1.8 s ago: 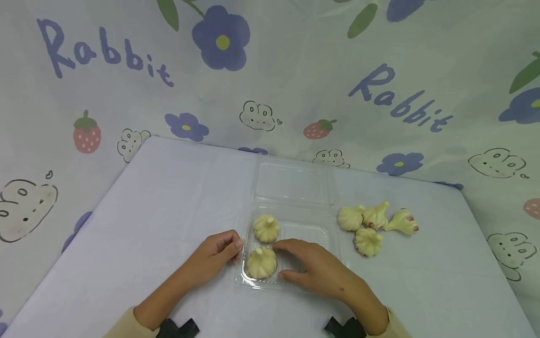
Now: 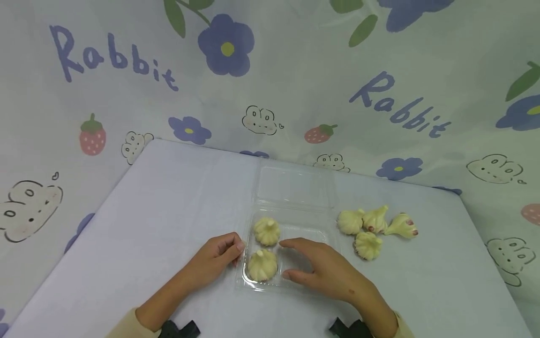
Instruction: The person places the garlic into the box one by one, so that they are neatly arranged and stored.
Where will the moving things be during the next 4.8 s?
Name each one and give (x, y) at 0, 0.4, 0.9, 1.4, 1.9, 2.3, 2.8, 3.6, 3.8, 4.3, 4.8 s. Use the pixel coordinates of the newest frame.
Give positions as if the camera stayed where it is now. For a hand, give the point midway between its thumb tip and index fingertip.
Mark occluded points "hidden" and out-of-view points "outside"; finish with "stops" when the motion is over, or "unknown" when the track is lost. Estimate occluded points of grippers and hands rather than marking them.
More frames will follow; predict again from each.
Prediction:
right hand: (277, 262) (291, 257) (306, 256) (330, 254) (356, 251) (368, 251) (382, 249) (400, 244) (402, 242) (410, 239) (408, 242)

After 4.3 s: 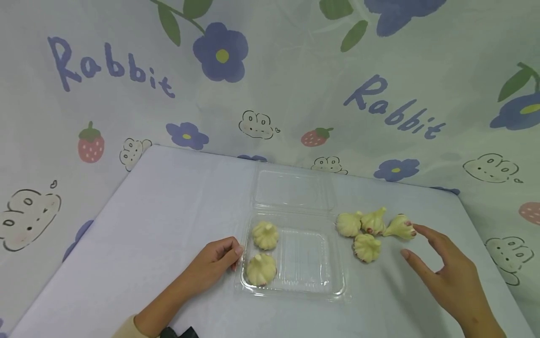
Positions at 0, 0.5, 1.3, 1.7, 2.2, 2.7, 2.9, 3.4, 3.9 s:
right hand: (407, 240) (405, 243) (401, 241) (397, 237) (398, 232) (397, 232) (398, 233) (403, 234) (410, 232)

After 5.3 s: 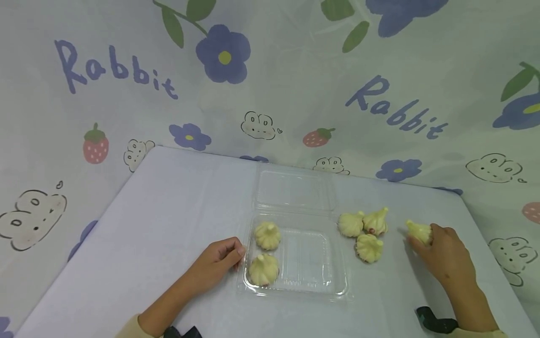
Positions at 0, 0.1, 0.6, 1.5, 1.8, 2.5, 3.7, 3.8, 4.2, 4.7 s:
garlic bulb with purple spots: (421, 233) (422, 232) (423, 233) (424, 235) (424, 236) (423, 239) (426, 236) (424, 236) (411, 235) (391, 235)
right hand: (421, 237) (422, 237) (424, 236) (426, 239) (428, 239) (427, 240) (429, 234) (426, 233) (412, 235) (389, 235)

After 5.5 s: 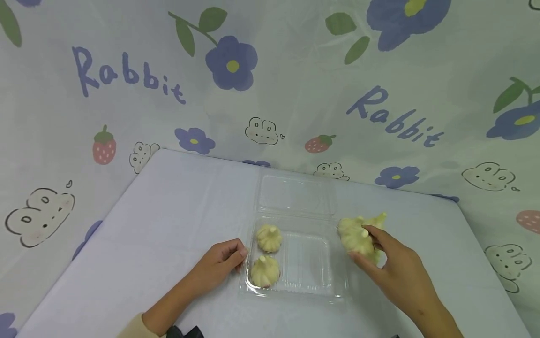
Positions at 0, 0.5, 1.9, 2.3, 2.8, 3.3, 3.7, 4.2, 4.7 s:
garlic bulb with purple spots: (358, 240) (341, 242) (318, 242) (312, 243) (302, 244) (296, 243) stops
right hand: (354, 243) (337, 244) (314, 245) (307, 244) (299, 245) (292, 245) stops

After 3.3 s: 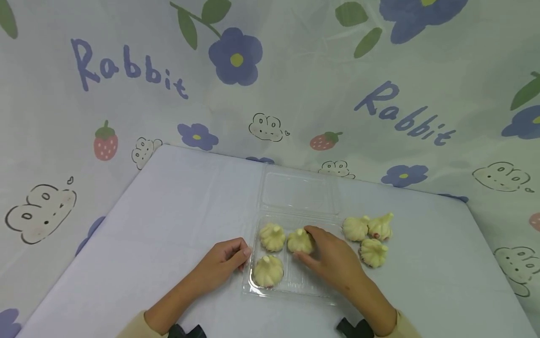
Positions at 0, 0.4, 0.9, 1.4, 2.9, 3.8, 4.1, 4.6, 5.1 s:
right hand: (296, 244) (297, 245) (297, 244) (297, 244) (304, 247) (307, 243) (308, 242) (318, 239) (328, 237)

